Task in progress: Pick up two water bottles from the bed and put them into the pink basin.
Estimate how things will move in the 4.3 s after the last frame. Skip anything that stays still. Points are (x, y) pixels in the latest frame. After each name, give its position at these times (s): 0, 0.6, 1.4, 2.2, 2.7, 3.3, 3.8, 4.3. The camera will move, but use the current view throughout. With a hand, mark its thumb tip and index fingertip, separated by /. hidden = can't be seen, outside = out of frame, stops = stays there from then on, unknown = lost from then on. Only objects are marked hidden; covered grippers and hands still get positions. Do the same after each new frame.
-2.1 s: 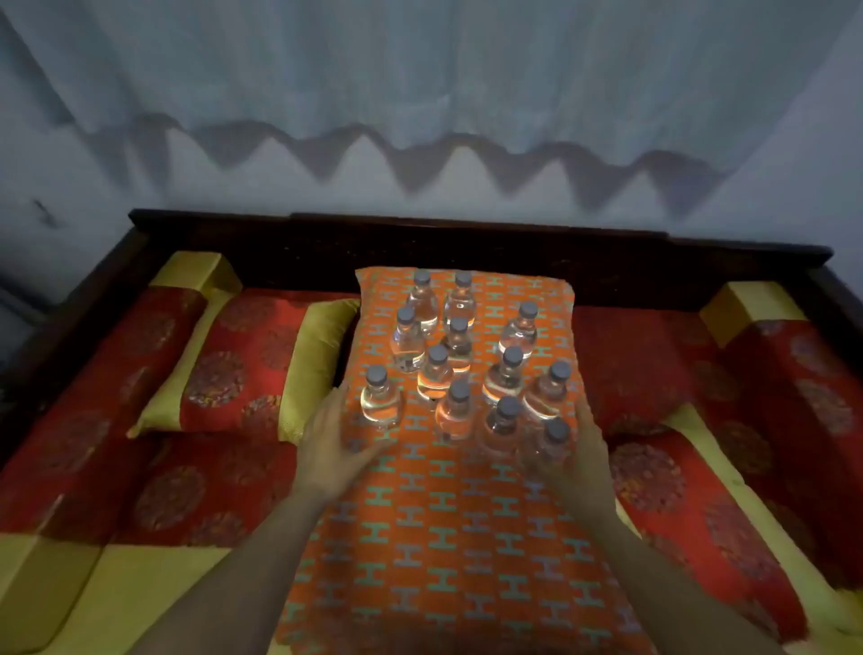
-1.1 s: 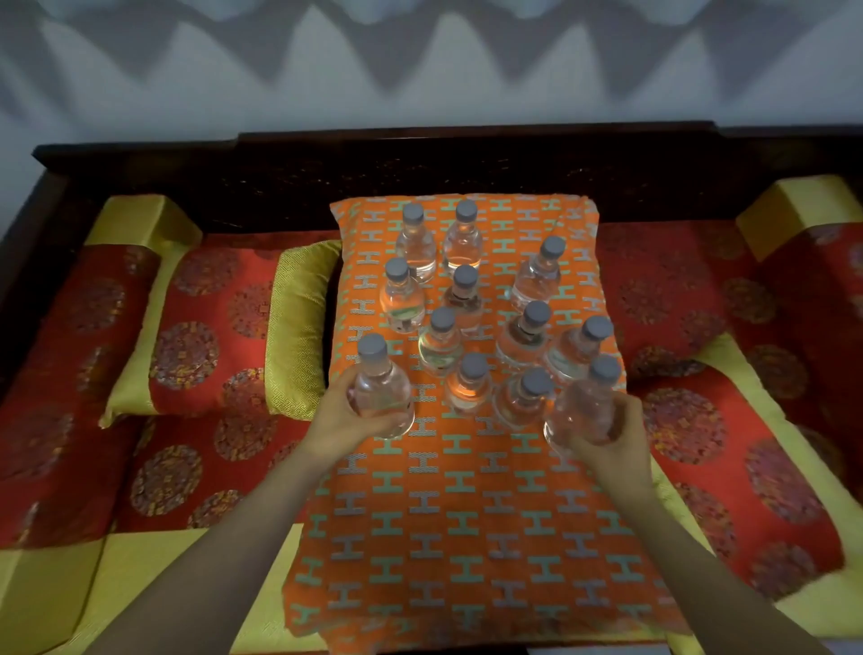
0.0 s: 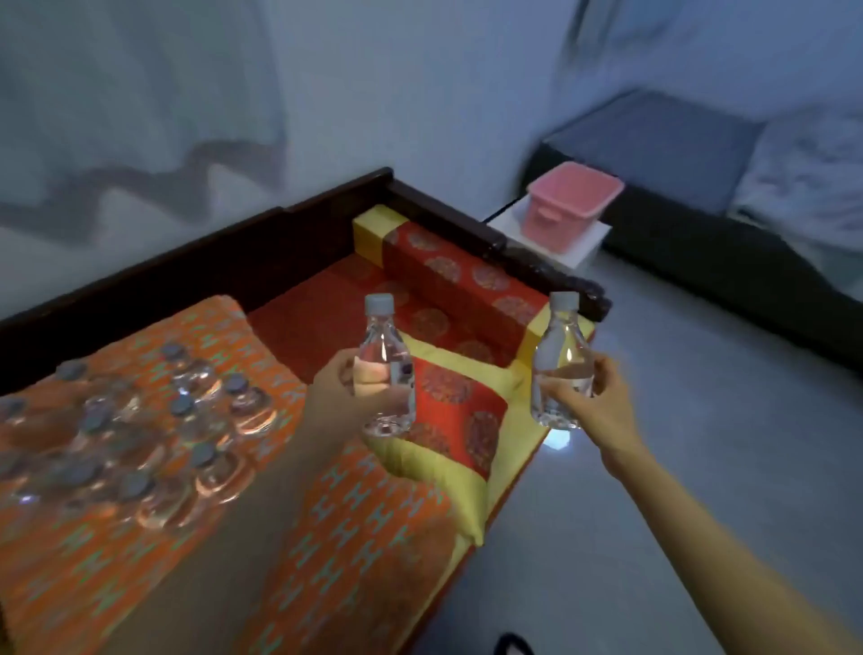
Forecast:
clear water bottle with grey cap: (383, 370) (671, 323) (727, 219) (707, 148) (644, 142) (593, 175) (574, 200) (573, 197)
clear water bottle with grey cap: (562, 366) outside outside (807, 140) (712, 118) (615, 157) (589, 191) (587, 183)
left hand: (402, 399)/(382, 365) (701, 349)/(662, 318) (748, 233)/(714, 217) (729, 153)/(687, 152) (657, 150)/(631, 143) (603, 179)/(582, 176) (582, 205)/(566, 200) (579, 199)/(564, 197)
right hand: (539, 384)/(570, 359) outside (857, 256)/outside (797, 152)/(803, 140) (706, 135)/(708, 120) (614, 171)/(608, 160) (585, 201)/(581, 191) (583, 194)/(577, 183)

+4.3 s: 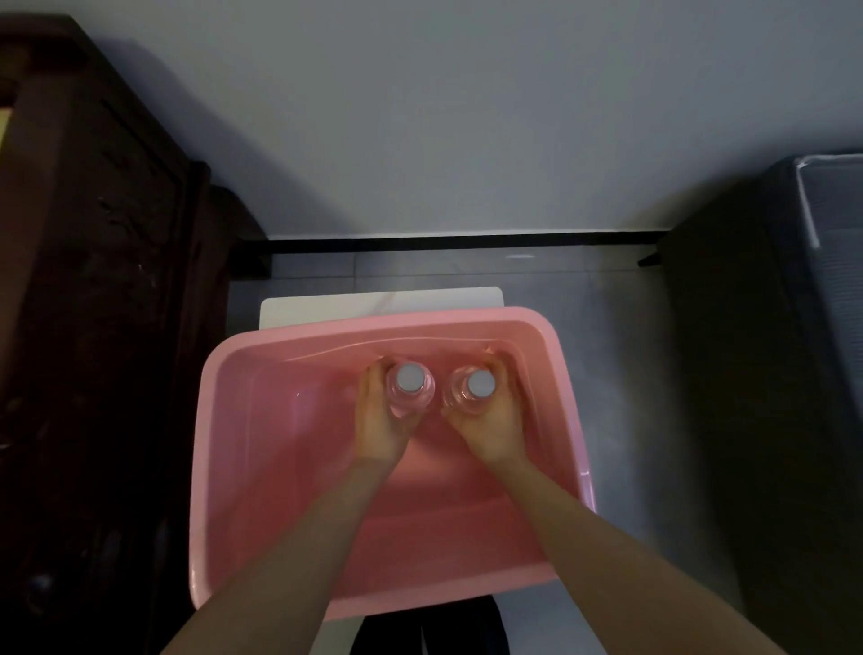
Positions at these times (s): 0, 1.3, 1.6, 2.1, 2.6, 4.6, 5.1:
clear water bottle with grey cap: (410, 388) (437, 381) stops
clear water bottle with grey cap: (471, 390) (488, 374) stops
left hand: (433, 404)/(400, 369) (379, 391)/(349, 325) outside unknown
right hand: (441, 405)/(471, 359) (506, 316)/(520, 274) (110, 310)/(157, 184) unknown

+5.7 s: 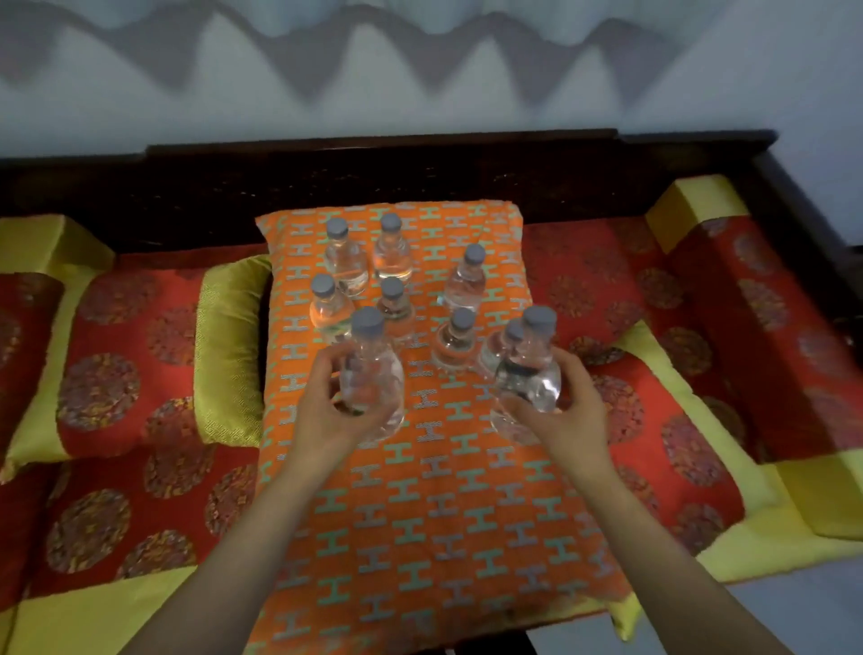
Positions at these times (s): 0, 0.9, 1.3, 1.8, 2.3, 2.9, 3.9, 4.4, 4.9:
clear water bottle with grey cap: (371, 380) outside outside outside outside outside outside outside outside
clear water bottle with grey cap: (527, 378) outside outside outside outside outside outside outside outside
left hand: (400, 406)/(366, 355) outside outside outside outside outside outside outside outside
right hand: (501, 398)/(529, 353) outside outside outside outside outside outside outside outside

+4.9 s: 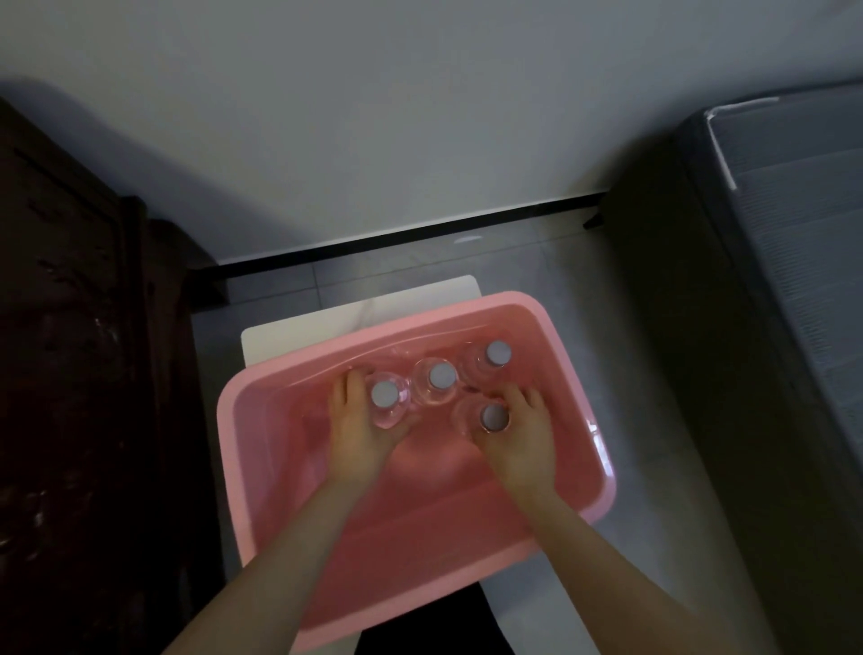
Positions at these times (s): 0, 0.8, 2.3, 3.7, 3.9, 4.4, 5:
left hand: (417, 418)/(380, 375) (398, 403)/(390, 388) unknown
right hand: (476, 426)/(486, 397) (514, 421)/(507, 410) unknown

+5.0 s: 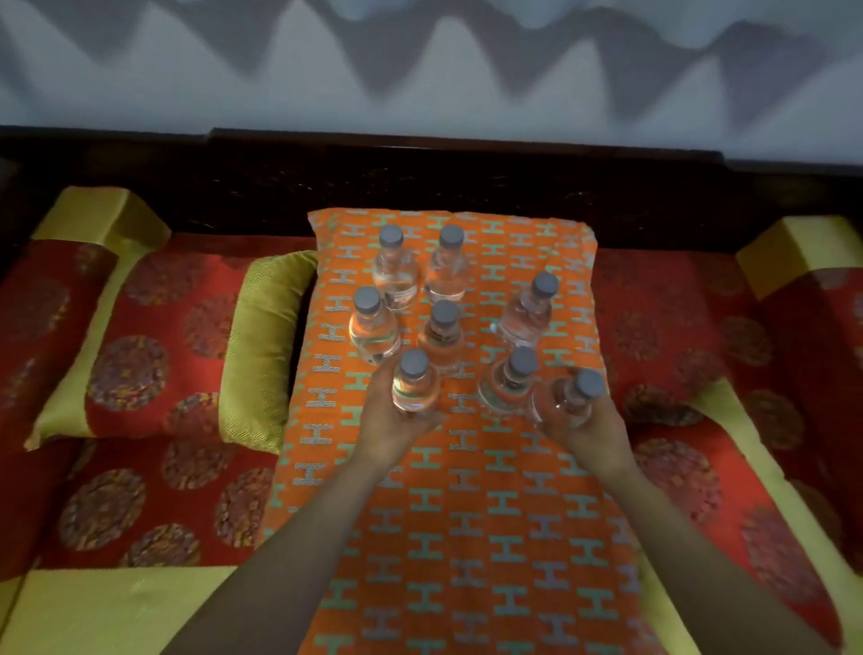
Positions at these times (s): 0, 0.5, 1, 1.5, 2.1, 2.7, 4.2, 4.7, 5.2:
clear water bottle with grey cap: (415, 384) (393, 376) (425, 335) (800, 453) outside hidden outside outside outside
clear water bottle with grey cap: (565, 401) (576, 401) (668, 403) outside hidden hidden outside outside outside
left hand: (447, 420)/(408, 356) (423, 408)/(391, 353) (455, 373)/(431, 302) (790, 499)/(794, 430) outside outside outside outside outside
right hand: (536, 426)/(559, 391) (541, 418)/(585, 384) (614, 422)/(687, 374) outside unknown

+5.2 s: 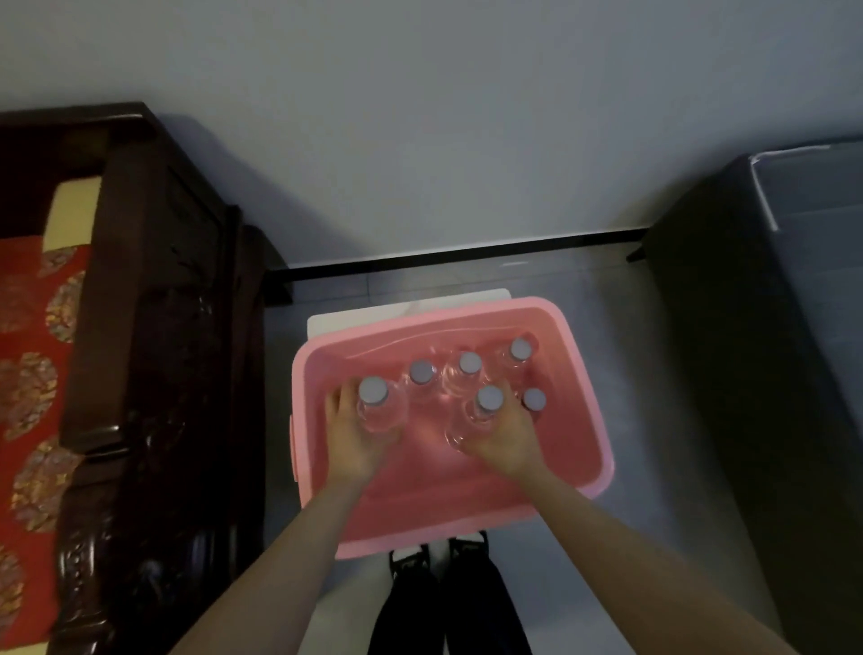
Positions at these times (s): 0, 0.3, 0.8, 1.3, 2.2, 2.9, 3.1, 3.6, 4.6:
clear water bottle with grey cap: (379, 405) (378, 390) (375, 383) (379, 375) (380, 404) hidden hidden hidden hidden
clear water bottle with grey cap: (476, 416) (464, 405) (465, 405) (466, 400) (492, 438) hidden hidden hidden hidden
left hand: (406, 429)/(367, 388) (400, 410)/(370, 380) (395, 400)/(370, 370) (379, 388)/(376, 376) (308, 290)/(283, 249) unknown
right hand: (451, 437)/(475, 394) (466, 437)/(468, 388) (460, 436)/(467, 387) (478, 408)/(468, 396) (510, 271)/(513, 230) outside outside unknown

